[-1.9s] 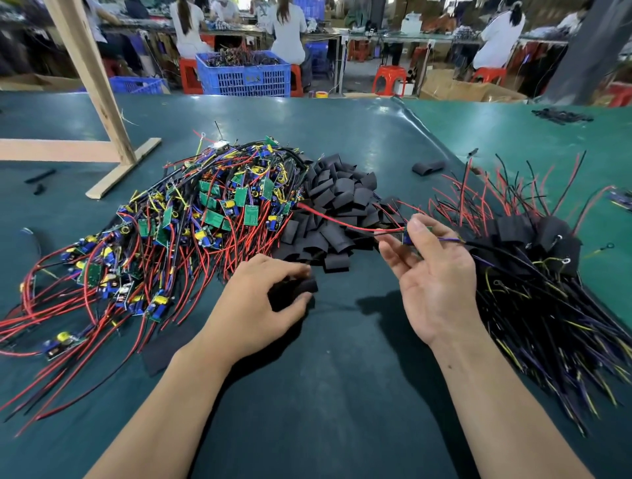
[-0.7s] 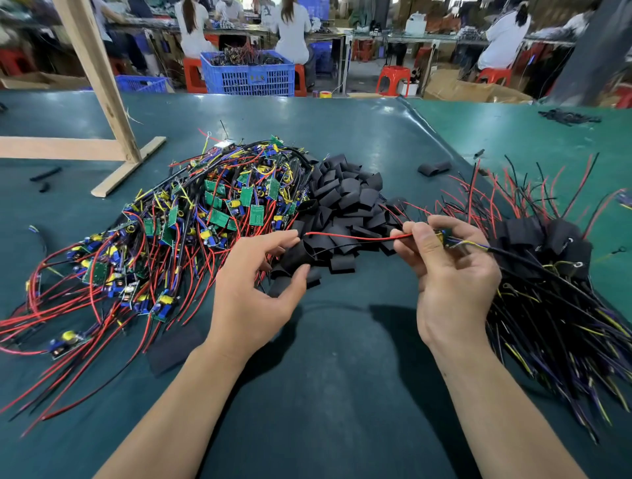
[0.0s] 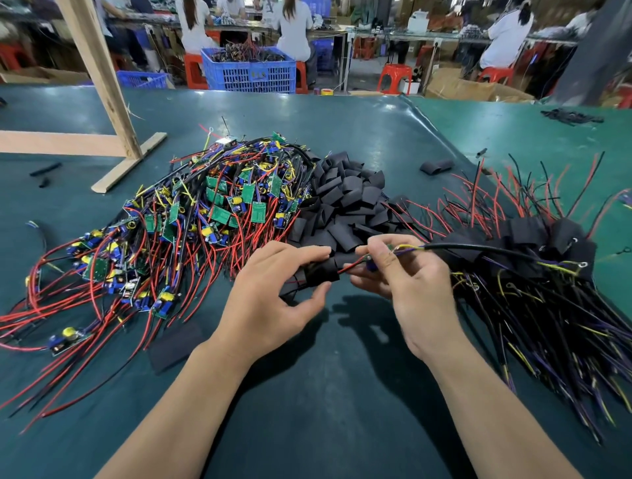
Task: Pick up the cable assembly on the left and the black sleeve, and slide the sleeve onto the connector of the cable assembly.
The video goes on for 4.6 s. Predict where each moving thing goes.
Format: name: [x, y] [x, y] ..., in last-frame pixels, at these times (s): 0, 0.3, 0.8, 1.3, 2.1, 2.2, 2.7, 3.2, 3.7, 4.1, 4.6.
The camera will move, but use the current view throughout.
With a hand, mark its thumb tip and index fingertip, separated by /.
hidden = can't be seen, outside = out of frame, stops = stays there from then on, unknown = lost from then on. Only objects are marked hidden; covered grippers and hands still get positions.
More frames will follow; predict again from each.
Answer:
cable assembly with circuit board: [373, 260] [354, 264] [349, 264] [346, 273] [343, 277] [342, 277] [345, 267] [336, 282] [346, 251] [343, 259] [336, 262]
black sleeve: [321, 271] [324, 273] [328, 277] [329, 280] [327, 283] [328, 286] [328, 273] [319, 288] [328, 248] [328, 252] [330, 254]
left hand: [326, 282]/[326, 247] [329, 281]/[328, 251] [335, 291]/[335, 250] [334, 289]/[334, 246] [336, 292]/[330, 261] [340, 293]/[334, 264] [336, 285]/[320, 260] [342, 294]/[329, 266] [328, 252]/[320, 237] [330, 254]/[328, 242] [316, 240]/[334, 253]
right hand: [371, 242]/[368, 245] [362, 252]/[357, 245] [360, 253]/[356, 255] [349, 265]/[351, 263] [346, 274]/[345, 265] [346, 275]/[342, 265] [358, 275]/[354, 261] [342, 280]/[344, 274] [353, 259]/[358, 242] [351, 264]/[354, 251] [342, 266]/[345, 255]

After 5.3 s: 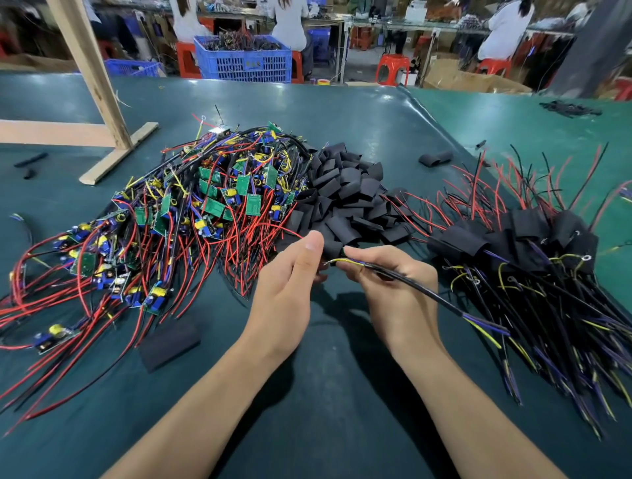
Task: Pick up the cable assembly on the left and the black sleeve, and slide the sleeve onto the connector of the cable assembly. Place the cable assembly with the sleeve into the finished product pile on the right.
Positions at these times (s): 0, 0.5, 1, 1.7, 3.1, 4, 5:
left hand: [319, 233]/[332, 255] [292, 231]/[325, 244] [297, 231]/[327, 240] [320, 244]/[323, 245] [316, 257]/[326, 238] [294, 233]/[326, 240] [234, 250]/[231, 241]
right hand: [341, 265]/[343, 254] [337, 262]/[338, 252] [335, 264]/[337, 247] [351, 248]/[340, 247] [335, 262]/[340, 251] [491, 229]/[479, 233] [349, 258]/[345, 266]

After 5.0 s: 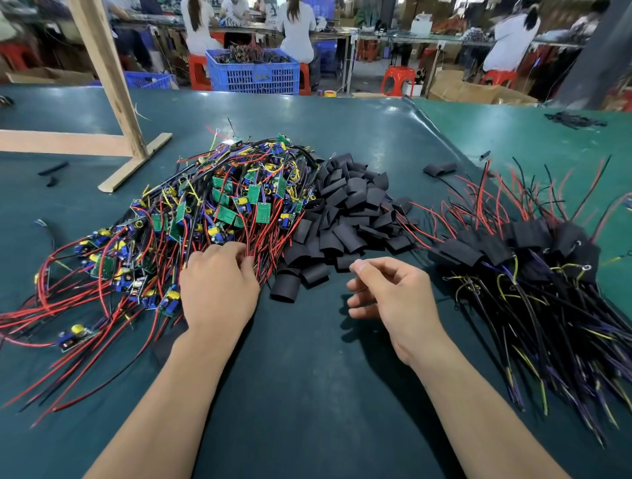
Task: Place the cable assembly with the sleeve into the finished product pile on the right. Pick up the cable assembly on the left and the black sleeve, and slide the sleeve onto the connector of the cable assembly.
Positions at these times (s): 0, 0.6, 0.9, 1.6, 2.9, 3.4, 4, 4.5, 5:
cable assembly with circuit board: hidden hidden [302, 229] [418, 242] [387, 245] [389, 245] [455, 226] [403, 249] [363, 264]
black sleeve: hidden hidden hidden hidden [261, 245] [265, 253] [301, 249] [320, 263] [328, 266]
left hand: [246, 256]/[243, 248] [234, 239]/[236, 240] [296, 271]/[302, 282] [296, 275]/[306, 256] [270, 267]/[263, 265] [268, 260]/[260, 237] [296, 265]/[303, 231] [317, 279]/[320, 242] [326, 280]/[328, 243]
right hand: [355, 265]/[352, 273] [355, 263]/[352, 272] [335, 274]/[336, 251] [399, 245]/[401, 223] [378, 260]/[374, 222] [371, 258]/[374, 240] [426, 223]/[440, 215] [372, 252]/[374, 249] [362, 252]/[352, 243]

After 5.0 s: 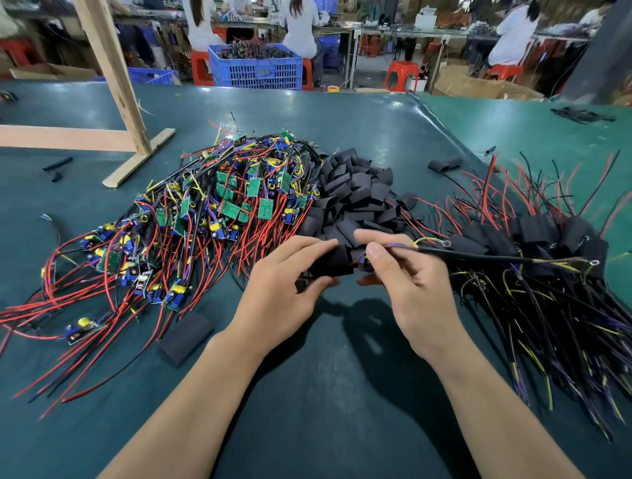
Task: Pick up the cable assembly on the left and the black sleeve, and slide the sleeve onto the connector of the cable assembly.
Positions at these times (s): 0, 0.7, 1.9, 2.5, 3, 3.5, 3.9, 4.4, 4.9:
cable assembly with circuit board: [368, 259] [366, 253] [358, 257] [360, 260] [351, 253] [347, 245] [347, 246] [351, 245] [358, 244]
black sleeve: [333, 261] [339, 259] [331, 264] [339, 266] [329, 257] [328, 249] [327, 252] [333, 251] [338, 248]
left hand: [331, 275]/[333, 238] [337, 274]/[336, 241] [333, 274]/[340, 241] [343, 275]/[347, 241] [333, 270]/[336, 233] [336, 262]/[327, 226] [335, 263]/[326, 225] [341, 267]/[329, 229] [340, 263]/[330, 235]
right hand: [368, 247]/[357, 238] [375, 246]/[373, 241] [365, 253]/[365, 250] [359, 257]/[361, 252] [354, 259]/[341, 245] [354, 249]/[349, 244] [353, 251]/[346, 255] [366, 240]/[352, 248] [361, 246]/[357, 242]

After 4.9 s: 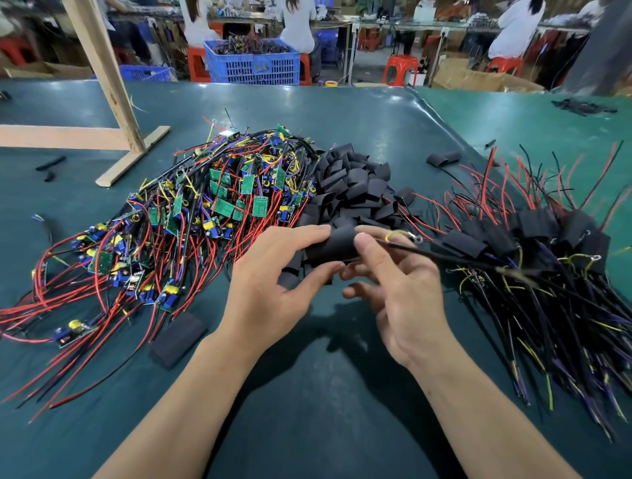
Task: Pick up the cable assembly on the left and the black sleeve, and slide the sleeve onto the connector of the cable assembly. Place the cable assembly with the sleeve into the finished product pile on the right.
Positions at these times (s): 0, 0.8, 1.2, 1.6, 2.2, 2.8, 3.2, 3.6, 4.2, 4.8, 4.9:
cable assembly with circuit board: [352, 242] [547, 261] stops
black sleeve: [332, 246] [548, 257] stops
cable assembly with circuit board: [260, 206] [260, 206] [260, 206] [260, 206] [260, 206] [285, 212] [316, 265] [293, 276] [334, 266] [378, 238] [385, 239]
cable assembly with circuit board: [247, 185] [247, 185] [247, 185] [247, 185] [247, 185] [262, 203] [272, 227] [280, 248] [291, 274] [282, 269] [277, 267]
left hand: [334, 261]/[324, 232] [319, 251]/[319, 243] [307, 253]/[302, 241] [258, 253]/[251, 241] [246, 243]/[250, 241] [291, 250]/[297, 257] [324, 271]/[318, 293] [285, 244]/[275, 269] [307, 271]/[308, 264] [298, 266]/[287, 259] [302, 262]/[283, 259]
right hand: [355, 244]/[351, 239] [516, 220]/[475, 227] [440, 221]/[424, 236] [415, 226]/[400, 240] [404, 231]/[395, 243] [372, 239]/[360, 254] [335, 269]/[323, 268] [316, 310]/[303, 297] [346, 265]/[336, 250] [396, 234]/[392, 233] [401, 232]/[401, 234]

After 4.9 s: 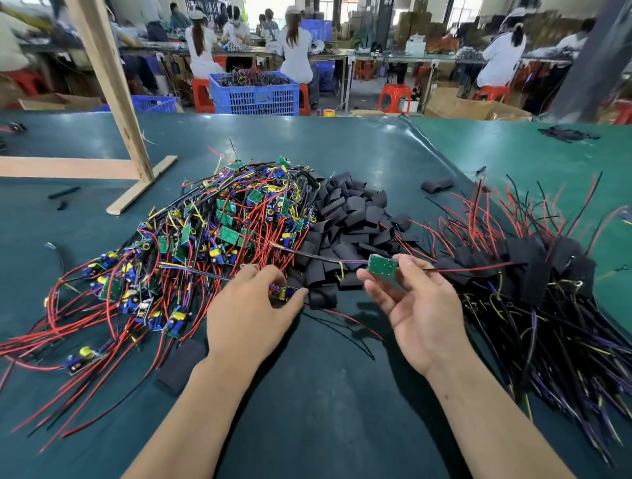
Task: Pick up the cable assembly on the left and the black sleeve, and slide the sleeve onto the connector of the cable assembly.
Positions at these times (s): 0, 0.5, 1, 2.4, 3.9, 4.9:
cable assembly with circuit board: [382, 266] [390, 257] [376, 283] [371, 272] [427, 259] [444, 258]
cable assembly with circuit board: [279, 292] [269, 259] [232, 241] [225, 258] stops
black sleeve: hidden hidden hidden [288, 297] [290, 300] [315, 303]
left hand: [304, 288]/[285, 284] [264, 264]/[272, 252] [215, 250]/[229, 226] [291, 305]/[302, 276] [313, 301]/[304, 284] [335, 315]/[327, 274]
right hand: [397, 259]/[397, 261] [390, 281]/[393, 244] [377, 277]/[375, 263] [369, 294]/[364, 258] [403, 255]/[403, 255] [414, 253]/[428, 247]

